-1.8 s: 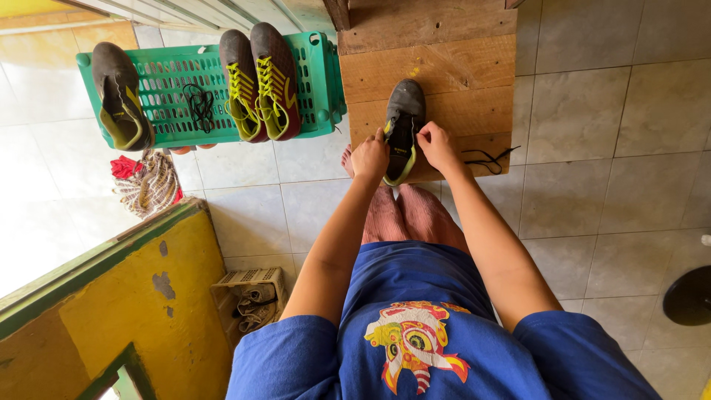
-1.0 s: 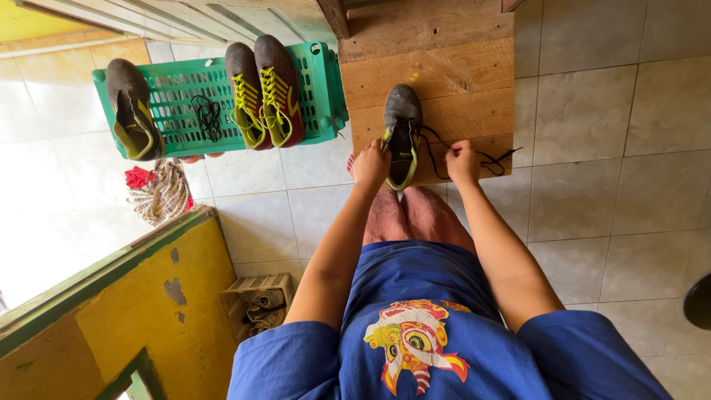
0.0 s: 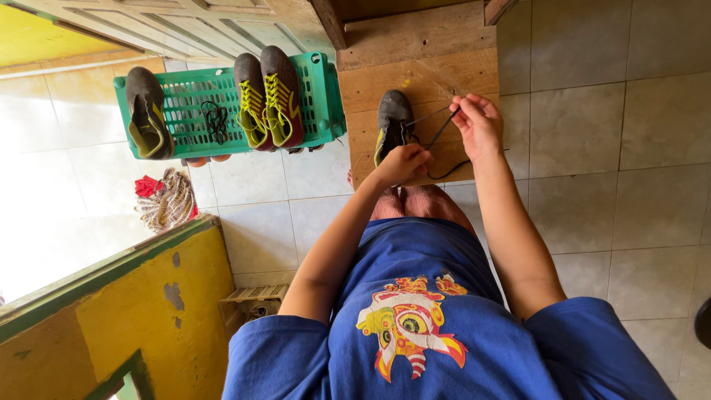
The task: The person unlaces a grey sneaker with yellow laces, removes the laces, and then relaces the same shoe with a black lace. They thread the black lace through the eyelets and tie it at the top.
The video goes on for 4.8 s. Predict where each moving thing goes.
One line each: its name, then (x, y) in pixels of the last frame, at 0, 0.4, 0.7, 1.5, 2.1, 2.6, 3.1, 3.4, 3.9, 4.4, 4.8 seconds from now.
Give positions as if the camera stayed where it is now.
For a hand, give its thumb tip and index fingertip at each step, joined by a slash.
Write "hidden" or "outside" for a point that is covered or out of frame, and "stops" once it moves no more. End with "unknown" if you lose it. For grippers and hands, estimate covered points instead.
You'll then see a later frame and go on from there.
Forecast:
black shoelace: (438, 133) (443, 161) (437, 159) (427, 141) (437, 153) (441, 154) (439, 153) (410, 135) stops
left hand: (427, 155)/(427, 161) (411, 162)/(411, 159) (416, 167)/(416, 164) (391, 154)/(390, 162) (386, 142)/(383, 128) (385, 141)/(385, 132) (387, 133)/(385, 133) (362, 127)/(361, 128) (370, 143)/(362, 137) (377, 138)/(374, 135) (386, 136)/(383, 133)
right hand: (466, 101)/(470, 97) (420, 148)/(410, 134) (417, 146)/(413, 142) (396, 158)/(396, 153) (399, 136)/(403, 136) (399, 138)/(401, 137) (393, 137)/(397, 134) (403, 147)/(414, 134) (404, 149)/(418, 143) (406, 150)/(417, 148) (405, 152)/(417, 149)

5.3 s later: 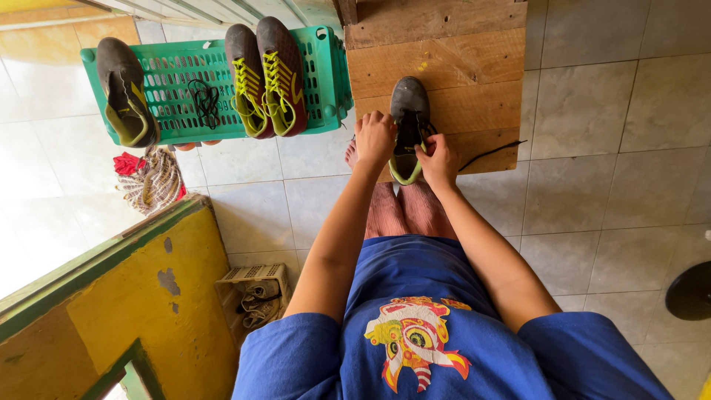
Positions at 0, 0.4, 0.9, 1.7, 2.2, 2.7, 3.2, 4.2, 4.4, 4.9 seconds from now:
left hand: (395, 126)/(390, 120) (393, 128)/(388, 122) (395, 131)/(390, 128) (384, 133)/(379, 133) (382, 121)/(391, 107) (362, 130)/(350, 115) (414, 157)/(417, 142) (410, 136)/(405, 144) stops
right hand: (415, 146)/(427, 143) (416, 145)/(429, 142) (416, 142)/(430, 135) (417, 137)/(426, 134) (400, 152)/(391, 156) (471, 143)/(467, 149) (433, 151)/(428, 145) (424, 137)/(421, 134) stops

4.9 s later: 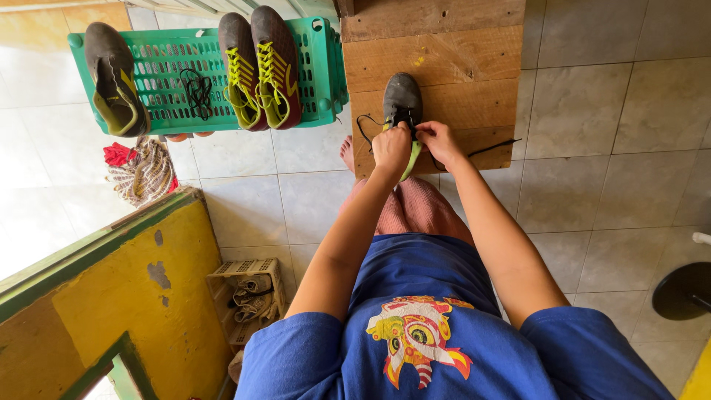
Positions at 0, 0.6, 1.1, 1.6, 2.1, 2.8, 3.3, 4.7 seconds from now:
black shoelace: (411, 123) (420, 132) (422, 133) (422, 134) (419, 134) (426, 145) (425, 146) (451, 129)
left hand: (404, 135)/(401, 136) (392, 153)/(371, 148) (385, 149)/(379, 139) (383, 148)/(379, 140) (385, 148)/(378, 142) (387, 144)/(378, 140) (388, 141)/(377, 138) (382, 153)/(374, 143)
right hand: (419, 132)/(415, 131) (432, 134)/(437, 121) (439, 141)/(444, 135) (440, 141)/(445, 138) (420, 137)/(423, 132) (426, 138)/(431, 137) (426, 139)/(429, 140) (504, 63)/(504, 58)

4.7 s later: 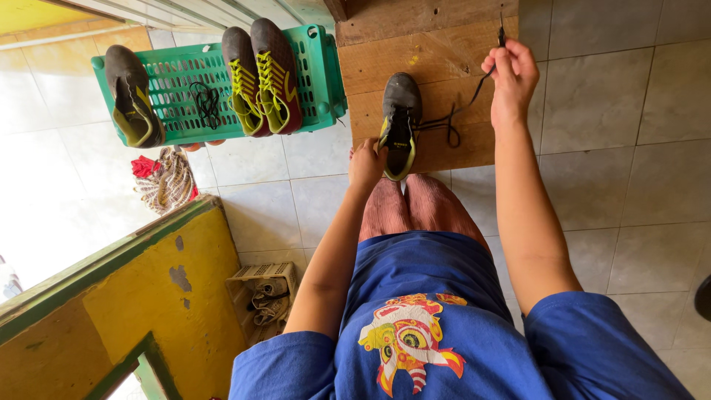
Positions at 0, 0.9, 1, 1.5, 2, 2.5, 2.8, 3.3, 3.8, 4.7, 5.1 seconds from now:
left hand: (385, 147)/(378, 138) (459, 166)/(453, 147) (453, 150)/(442, 132) (459, 152)/(458, 150) (392, 132)/(391, 129) (391, 134)/(392, 131) (390, 133)/(391, 131) (391, 127)/(389, 128) (390, 131)/(387, 128) stops
right hand: (500, 48)/(501, 44) (487, 61)/(485, 63) (478, 69)/(475, 71) (467, 78)/(464, 67) (410, 132)/(412, 132) (406, 134)/(409, 133) (406, 133)/(409, 133) (401, 132)/(405, 127) (417, 143)/(429, 137) stops

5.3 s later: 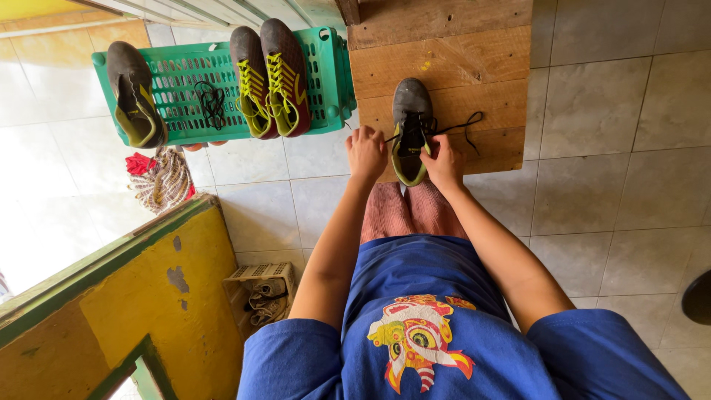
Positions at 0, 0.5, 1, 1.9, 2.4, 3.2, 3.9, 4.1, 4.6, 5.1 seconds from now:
black shoelace: (441, 130) (441, 129) (441, 130) (433, 132) (427, 134) (424, 135) (424, 134) (420, 134) stops
left hand: (383, 144)/(381, 141) (391, 141)/(387, 140) (392, 138)/(390, 135) (392, 135)/(390, 135) (387, 137)/(383, 136) (363, 116)/(373, 111) (420, 135)/(421, 128) (416, 140)/(415, 134) (409, 142)/(405, 142) (414, 142)/(412, 145)
right hand: (422, 148)/(433, 141) (422, 148)/(433, 140) (422, 149)/(432, 142) (431, 139)/(435, 123) (433, 132)/(435, 132) (432, 147)/(428, 151) (433, 132)/(437, 130) (424, 135)/(424, 130) (429, 141)/(426, 138) (430, 140)/(424, 137)

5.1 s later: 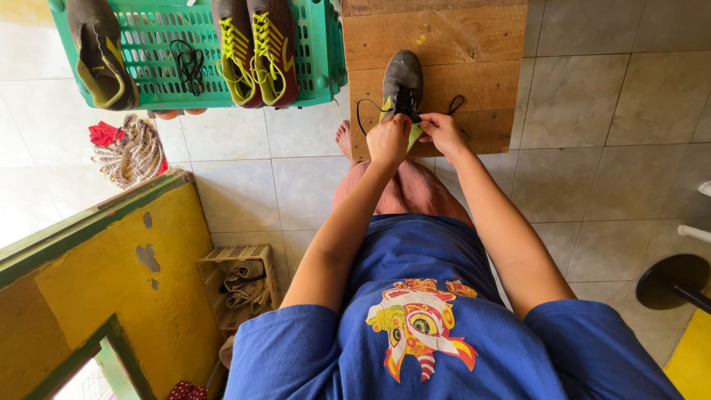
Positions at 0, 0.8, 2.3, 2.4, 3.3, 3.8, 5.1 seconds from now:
black shoelace: (411, 112) (410, 112) (423, 122) (418, 121) (434, 122) (442, 129) (446, 148)
left hand: (409, 121)/(406, 124) (408, 119)/(402, 125) (381, 134)/(374, 120) (382, 132)/(380, 113) (381, 126)/(374, 114) (383, 129)/(378, 121) (385, 122)/(385, 118)
right hand: (423, 122)/(417, 119) (421, 120)/(415, 119) (429, 131)/(430, 120) (417, 126)/(419, 120) (439, 134)/(440, 136) (458, 139)/(465, 138) (403, 126)/(405, 125)

